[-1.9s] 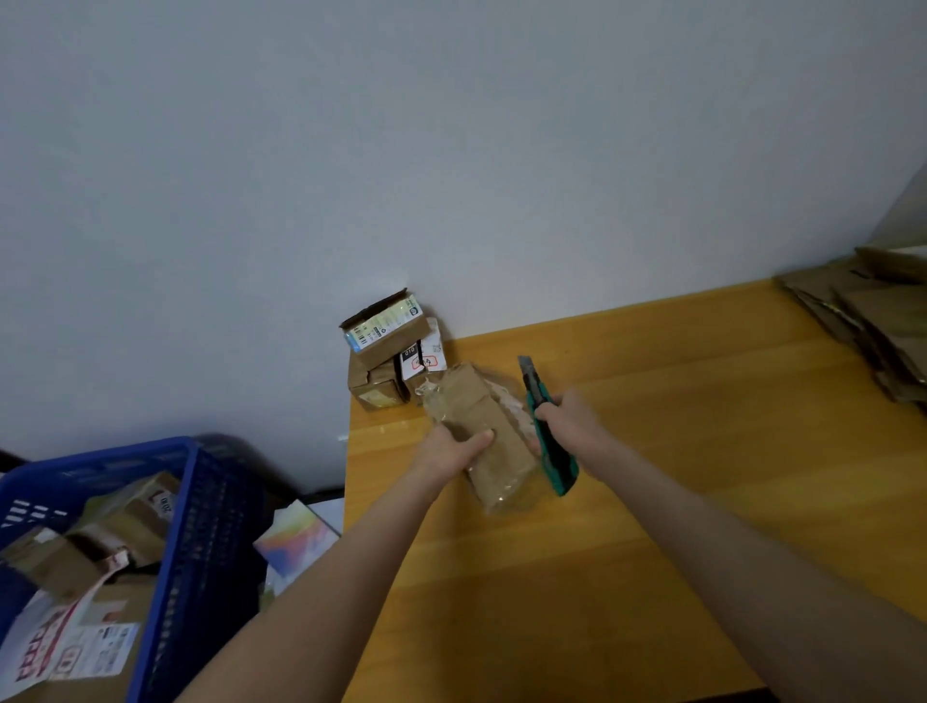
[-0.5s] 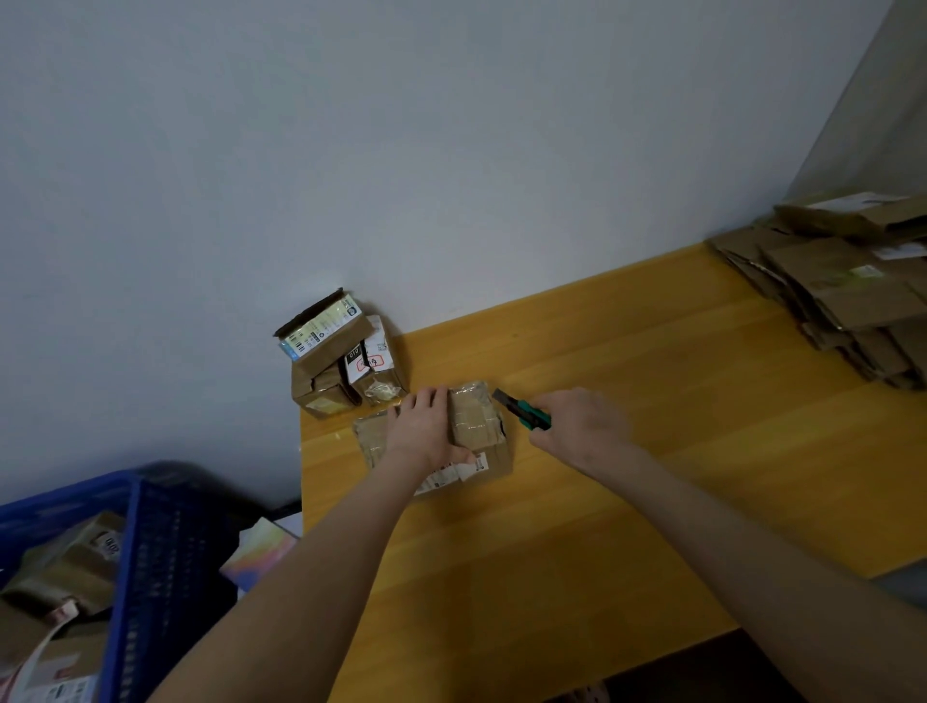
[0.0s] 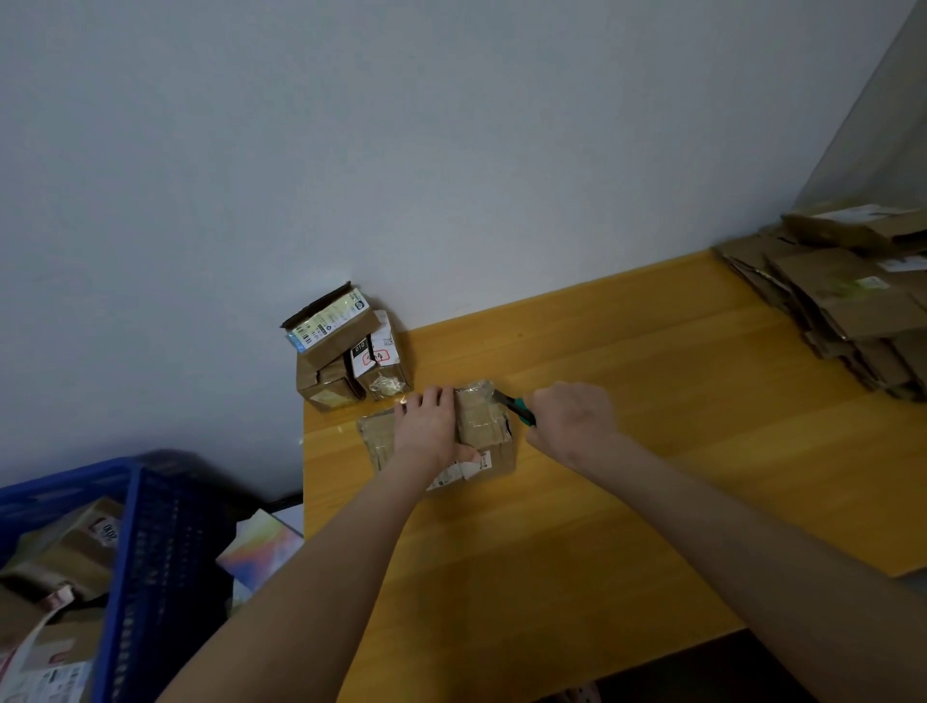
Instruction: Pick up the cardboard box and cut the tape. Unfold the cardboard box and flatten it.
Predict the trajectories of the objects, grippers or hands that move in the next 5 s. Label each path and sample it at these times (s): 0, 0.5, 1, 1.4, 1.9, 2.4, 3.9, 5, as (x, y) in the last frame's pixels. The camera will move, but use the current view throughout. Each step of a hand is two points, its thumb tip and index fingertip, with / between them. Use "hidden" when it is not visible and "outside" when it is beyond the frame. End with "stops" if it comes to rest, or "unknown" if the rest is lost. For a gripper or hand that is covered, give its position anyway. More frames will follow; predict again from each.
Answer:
brown cardboard box with white shipping label: (437, 435) (435, 436) (472, 469) (468, 469) (486, 477) (485, 477) (459, 421) (472, 392)
green and black utility knife: (536, 420) (538, 459) (561, 437) (557, 460) (563, 480) stops
left hand: (481, 453)/(448, 380) (480, 449)/(444, 379) (484, 423)/(437, 403) (452, 445)/(434, 465) (477, 464)/(446, 443) (466, 461)/(447, 462) (443, 402)/(432, 422) (445, 374)/(438, 350)
right hand: (537, 412)/(540, 415) (535, 430)/(536, 437) (553, 430)/(570, 418) (559, 462)/(561, 455) (492, 462)/(507, 456) (502, 463)/(510, 457) (507, 413)/(496, 415) (492, 383)/(501, 369)

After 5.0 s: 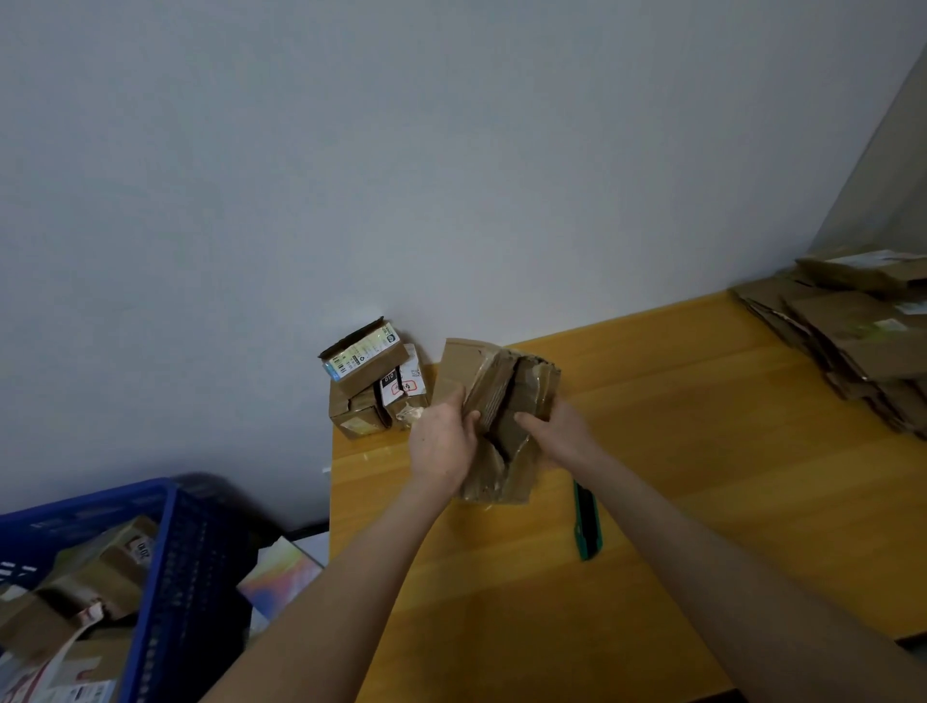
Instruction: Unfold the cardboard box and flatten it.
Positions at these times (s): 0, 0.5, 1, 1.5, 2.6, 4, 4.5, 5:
brown cardboard box with white shipping label: (495, 420) (493, 420) (493, 439) (484, 446) (518, 412) (475, 400) (470, 456) (501, 488)
left hand: (471, 403)/(465, 381) (454, 408)/(444, 413) (446, 431)/(431, 422) (473, 426)/(441, 415) (487, 471)/(528, 454) (376, 377)/(387, 380) (408, 434)/(424, 470) (437, 519)/(430, 506)
right hand: (515, 413)/(523, 400) (531, 435)/(522, 427) (523, 414)/(520, 417) (518, 421)/(511, 436) (543, 406)/(564, 412) (559, 438)/(553, 396) (530, 465)/(535, 445) (522, 508)/(526, 444)

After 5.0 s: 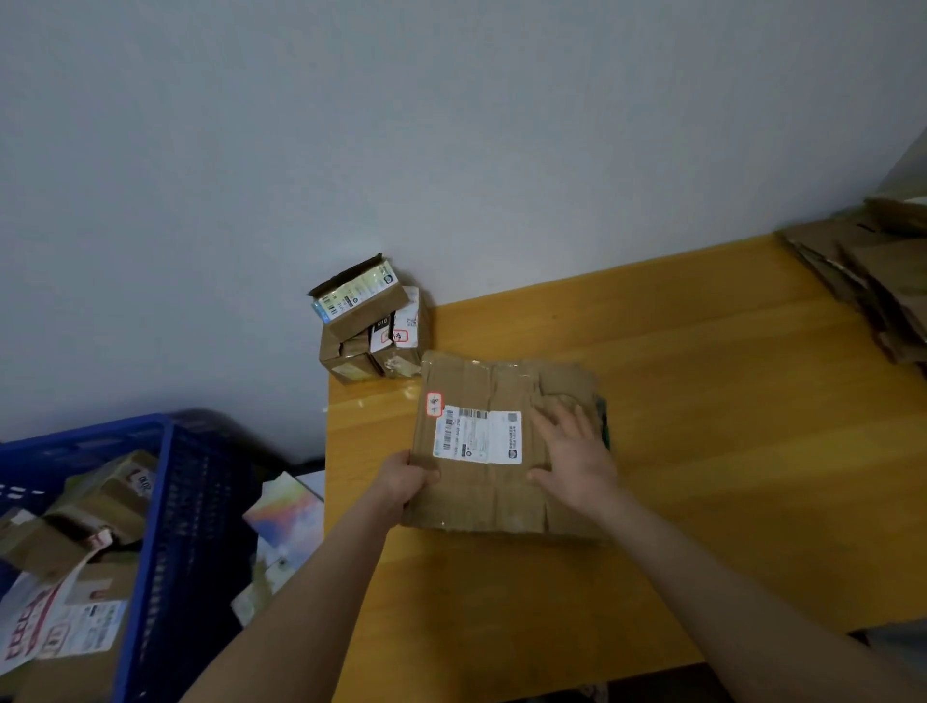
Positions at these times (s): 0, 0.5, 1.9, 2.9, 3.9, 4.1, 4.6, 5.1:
brown cardboard box with white shipping label: (504, 446) (501, 457) (498, 446) (501, 450) (497, 456) (504, 465) (616, 404) (921, 330)
left hand: (434, 474)/(428, 460) (429, 501)/(400, 482) (495, 426)/(481, 396) (504, 486)/(481, 443) (432, 479)/(411, 475) (408, 474)/(397, 466) (479, 399)/(472, 387) (689, 339)/(689, 335)
right hand: (525, 469)/(533, 401) (513, 499)/(520, 438) (499, 422)/(504, 390) (509, 468)/(517, 430) (541, 468)/(587, 421) (549, 464)/(594, 435) (693, 407)/(734, 380) outside

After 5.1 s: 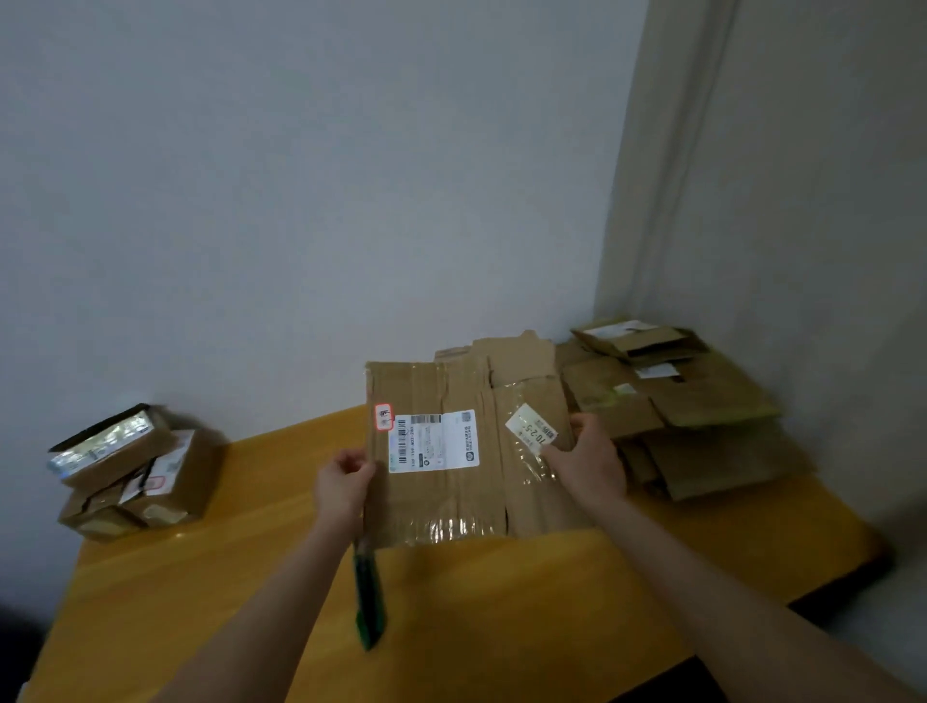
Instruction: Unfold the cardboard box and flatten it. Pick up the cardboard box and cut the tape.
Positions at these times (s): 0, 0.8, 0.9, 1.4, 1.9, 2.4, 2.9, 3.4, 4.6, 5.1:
brown cardboard box with white shipping label: (472, 446) (680, 336) (684, 331) (684, 341) (528, 361) stops
green and black utility knife: (368, 591) (368, 591) (368, 591) (368, 591) (368, 591) (368, 591) (368, 591) (368, 591) (368, 591) (368, 567)
small cardboard box with yellow and blue label: (112, 448) (112, 448) (112, 448) (112, 448) (112, 448) (112, 448) (112, 448) (115, 447) (200, 586) (219, 612)
left hand: (371, 463)/(372, 459) (592, 360)/(588, 359) (602, 356)/(600, 354) (586, 365)/(559, 351) (452, 413)/(431, 383) (191, 551)/(172, 513) (109, 509)/(86, 493) (82, 477)/(72, 470) (176, 645)/(204, 539) (195, 667)/(228, 568)
right hand: (539, 445)/(567, 418) (735, 337)/(754, 312) (727, 335)/(742, 307) (650, 355)/(653, 329) (496, 383)/(495, 358) (259, 493)/(269, 460) (176, 472)/(194, 440) (133, 471)/(157, 426) (215, 565)/(253, 573) (348, 594)/(378, 560)

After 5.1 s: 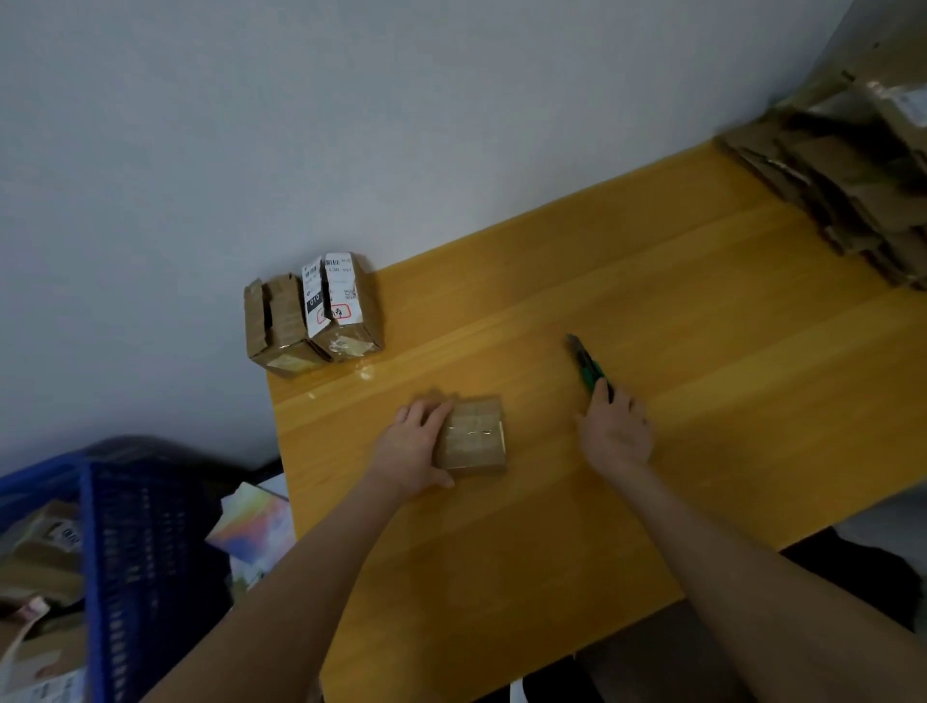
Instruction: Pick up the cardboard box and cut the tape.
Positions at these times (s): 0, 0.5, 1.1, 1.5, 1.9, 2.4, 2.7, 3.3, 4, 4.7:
green and black utility knife: (597, 386) (546, 412) (534, 444) (521, 456) (523, 471) (538, 483) (515, 423) (516, 440) (514, 442) (533, 463)
small cardboard box with yellow and blue label: (458, 435) (450, 423) (431, 419) (428, 425) (428, 425) (429, 424) (442, 421) (438, 407) (427, 416) (430, 411)
left hand: (453, 483)/(450, 395) (452, 467)/(413, 388) (434, 457)/(425, 380) (426, 469)/(425, 386) (427, 468)/(426, 385) (426, 468)/(429, 384) (415, 443)/(414, 378) (452, 445)/(415, 373) (419, 454)/(420, 372) (433, 458)/(411, 377)
right hand: (586, 411)/(607, 378) (536, 418)/(548, 410) (518, 433)/(530, 415) (508, 455)/(508, 419) (506, 462)/(500, 427) (519, 469)/(524, 438) (499, 409)/(516, 403) (500, 426)/(512, 416) (497, 435)/(486, 400) (512, 448)/(520, 423)

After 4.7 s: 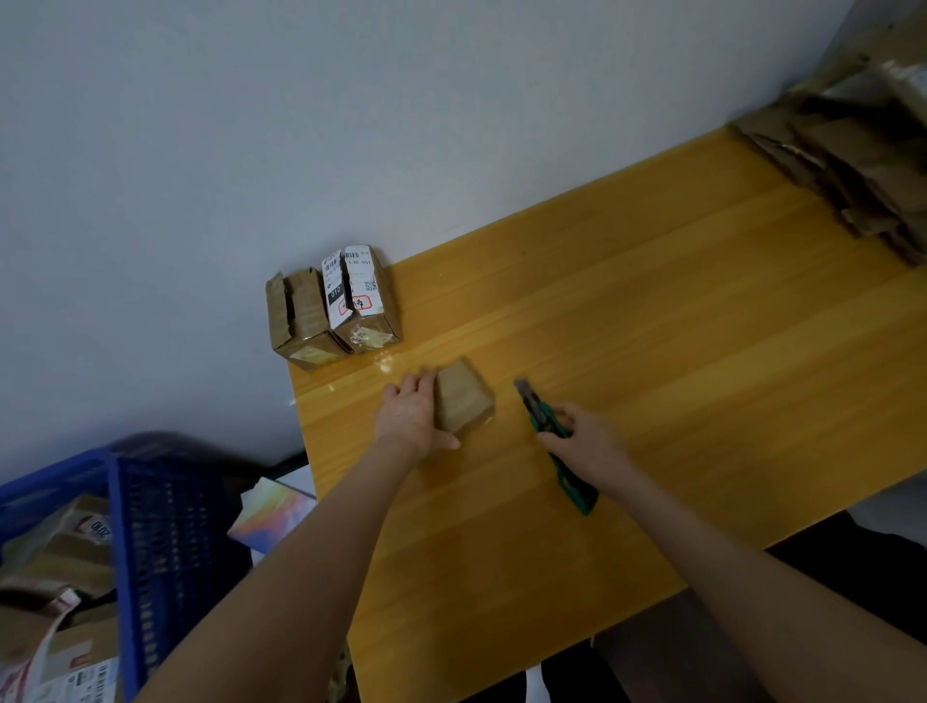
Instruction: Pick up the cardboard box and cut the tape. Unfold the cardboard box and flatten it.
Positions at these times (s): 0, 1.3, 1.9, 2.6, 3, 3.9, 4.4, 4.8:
green and black utility knife: (556, 446) (543, 393) (538, 405) (534, 410) (529, 421) (541, 457) stops
small cardboard box with yellow and blue label: (452, 399) (473, 352) (476, 358) (439, 372) (428, 400) (466, 311) (484, 324) (481, 339)
left hand: (456, 444)/(432, 366) (464, 357)/(448, 342) (479, 354)/(461, 356) (424, 375)/(409, 374) (406, 411)/(404, 405) (457, 310)/(431, 302) (475, 323)/(439, 297) (452, 338)/(431, 316)
right hand: (535, 432)/(541, 409) (518, 377)/(515, 325) (518, 382)/(514, 344) (518, 398)/(533, 383) (524, 414)/(535, 411) (461, 289)/(499, 265) (503, 317)/(519, 302) (532, 322)/(515, 300)

